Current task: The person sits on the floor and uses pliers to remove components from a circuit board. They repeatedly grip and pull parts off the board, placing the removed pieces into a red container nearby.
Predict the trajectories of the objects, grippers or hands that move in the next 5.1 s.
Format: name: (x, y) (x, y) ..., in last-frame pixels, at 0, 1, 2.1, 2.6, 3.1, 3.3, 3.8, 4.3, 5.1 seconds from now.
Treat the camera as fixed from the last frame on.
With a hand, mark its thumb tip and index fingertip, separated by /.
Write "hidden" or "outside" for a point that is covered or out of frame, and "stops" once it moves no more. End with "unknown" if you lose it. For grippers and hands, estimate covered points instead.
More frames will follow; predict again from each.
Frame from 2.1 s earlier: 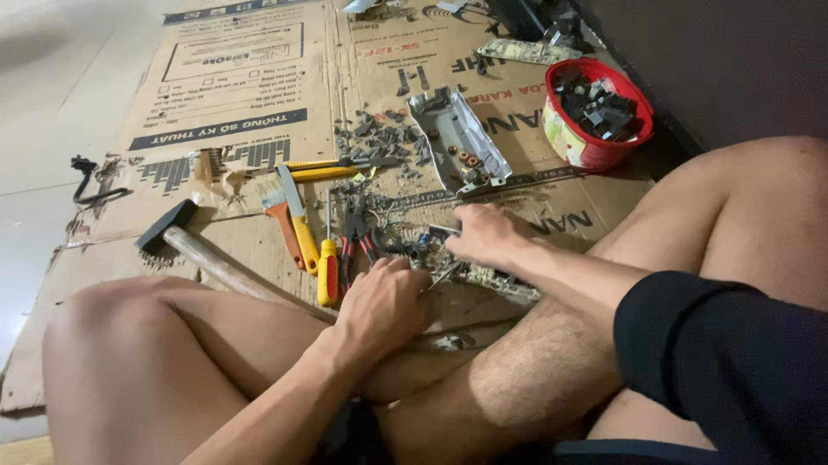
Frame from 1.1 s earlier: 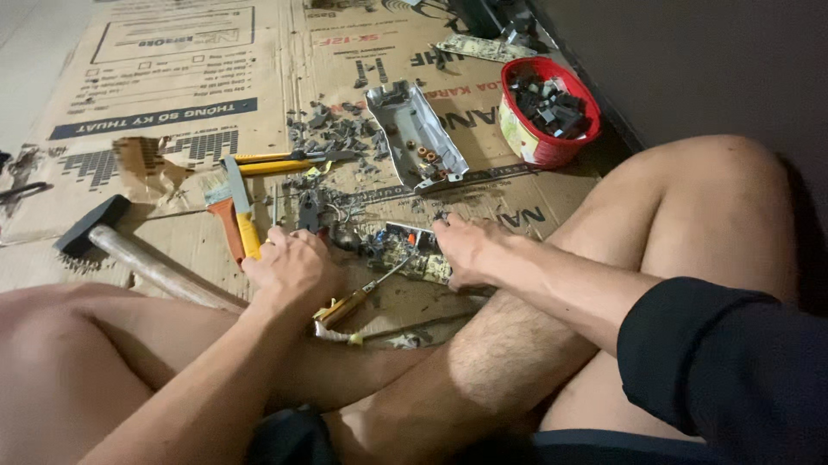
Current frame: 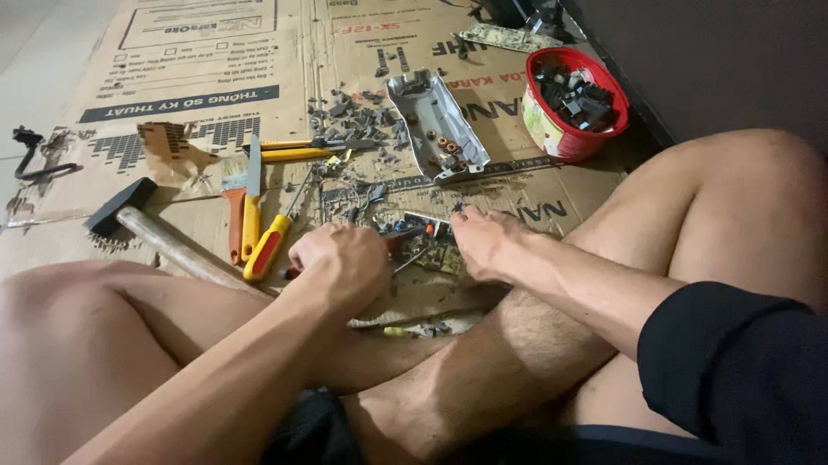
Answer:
red and black pliers: (386, 242) (381, 299) (409, 242) (308, 219) (294, 223) (298, 226) (306, 223) (316, 248) (316, 248)
amber-handled screwdriver: (400, 269) (400, 269) (400, 269) (400, 269) (400, 269) (400, 269) (400, 269) (379, 243) (431, 250)
small orange component: (430, 230) hidden hidden (450, 211) (496, 178) (517, 163) (573, 123) stops
left hand: (361, 267)/(349, 270) (410, 275)/(407, 284) (390, 269)/(386, 268) (334, 242)/(329, 236) (325, 233)/(320, 236) (325, 235)/(322, 237) (320, 235)/(300, 230) (381, 272)/(368, 254) (422, 275)/(426, 286)
right hand: (450, 249)/(458, 234) (464, 234)/(461, 225) (440, 208)/(441, 219) (441, 194)/(445, 214) (448, 206)/(455, 204) (497, 130)/(496, 126) (446, 222)/(456, 205) (467, 274)/(457, 229) (473, 269)/(464, 233)

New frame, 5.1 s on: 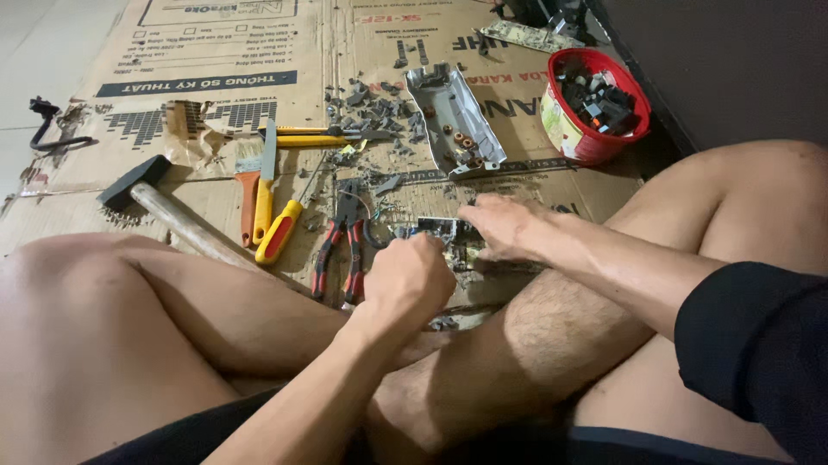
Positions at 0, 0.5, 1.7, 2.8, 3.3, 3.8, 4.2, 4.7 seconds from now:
circuit board: (466, 244) (462, 241) (460, 244) (448, 244) stops
amber-handled screwdriver: (450, 240) (450, 236) (425, 246) (421, 255) stops
left hand: (432, 268)/(435, 279) (438, 270)/(442, 259) (420, 270)/(428, 268) (414, 274)/(418, 274) stops
right hand: (481, 267)/(474, 231) (483, 264)/(476, 232) (464, 272)/(468, 232) (452, 242)/(457, 238) (444, 243)/(447, 231) (445, 242)/(455, 238) (449, 246)/(453, 230) (450, 248)/(461, 240)

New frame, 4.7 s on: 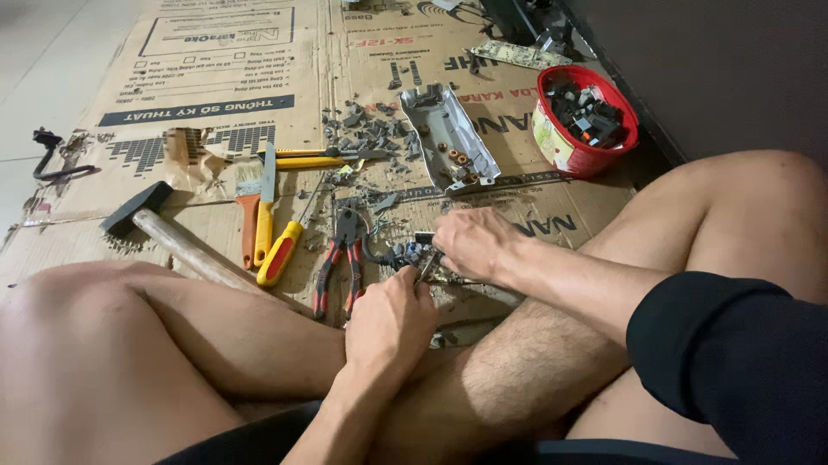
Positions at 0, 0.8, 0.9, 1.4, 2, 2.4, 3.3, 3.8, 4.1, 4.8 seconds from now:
left hand: (421, 290)/(420, 292) (420, 290)/(422, 291) (420, 290)/(421, 293) (421, 291)/(421, 291) (420, 290)/(422, 289) (420, 291)/(421, 292) (424, 292)/(430, 286) (435, 291)/(432, 275) (417, 297)/(421, 282) (415, 291)/(416, 300)
right hand: (450, 263)/(461, 255) (439, 262)/(446, 248) (438, 261)/(443, 248) (451, 262)/(448, 248) (448, 262)/(444, 247) (447, 260)/(447, 247) (462, 259)/(457, 235) (461, 270)/(460, 246) stops

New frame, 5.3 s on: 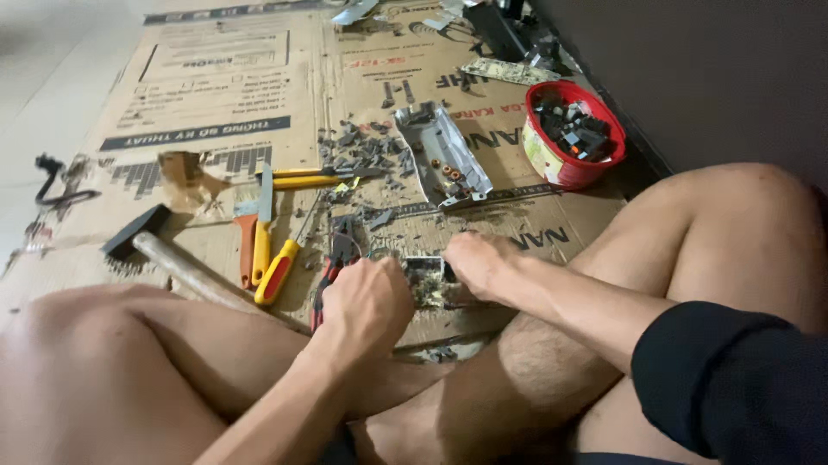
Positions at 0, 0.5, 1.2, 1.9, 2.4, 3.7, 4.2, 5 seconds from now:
left hand: (391, 292)/(392, 306) (414, 311)/(410, 321) (416, 343)/(414, 337) (425, 328)/(426, 335) (437, 314)/(435, 300) (423, 316)/(425, 297) (409, 324)/(417, 307) (414, 338)/(419, 339)
right hand: (437, 283)/(446, 267) (449, 289)/(468, 263) (445, 300)/(453, 263) (452, 254)/(457, 256) (467, 291)/(455, 256) (466, 296)/(454, 260) (462, 303)/(453, 257) (463, 303)/(456, 259)

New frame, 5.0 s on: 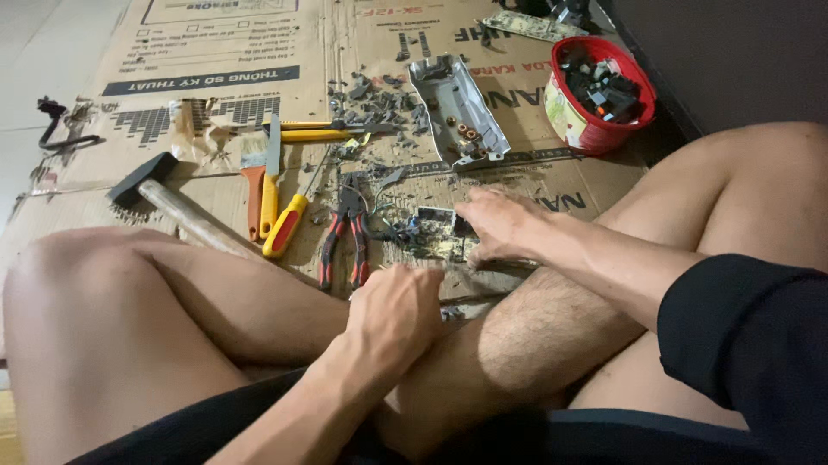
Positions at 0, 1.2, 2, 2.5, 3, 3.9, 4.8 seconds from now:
circuit board: (459, 235) (441, 220) (437, 229) stops
left hand: (425, 292)/(429, 295) (409, 268)/(422, 267) (409, 258)/(414, 257) (403, 252)/(410, 251) (407, 262)/(418, 250) (417, 256)/(423, 242) (410, 269)/(420, 252)
right hand: (472, 265)/(466, 221) (430, 248)/(459, 184) (417, 248)/(456, 195) (424, 245)/(458, 194) (418, 250)/(458, 198) (426, 254)/(460, 198) (427, 248)/(457, 194)

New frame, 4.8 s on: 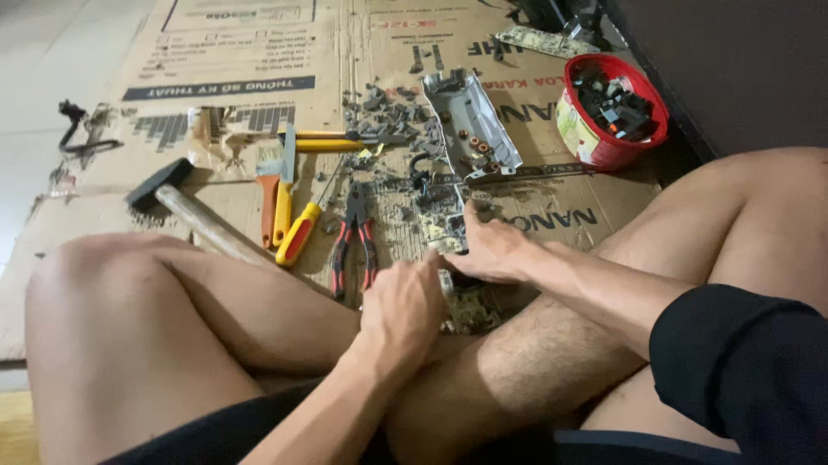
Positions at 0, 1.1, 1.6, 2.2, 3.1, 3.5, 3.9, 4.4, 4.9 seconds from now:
circuit board: (453, 247) (451, 247) (454, 239) (461, 231) (467, 230) (468, 230) (469, 241) stops
yellow-handled metal file: (285, 183) (285, 183) (285, 183) (289, 187) (376, 230) (381, 236) (363, 252) (362, 262) (341, 253)
left hand: (424, 286)/(434, 270) (424, 271)/(436, 270) (400, 248)/(406, 254) (308, 213)/(297, 210) (371, 250)/(366, 242) (379, 253)/(378, 251) (394, 248)/(377, 262) (411, 245)/(386, 257) (396, 263)/(383, 247)
right hand: (440, 266)/(471, 213) (441, 267)/(471, 212) (452, 249)/(481, 212) (465, 253)/(488, 222) (467, 255)/(488, 219) (468, 253)/(486, 224) (481, 270)/(493, 232) stops

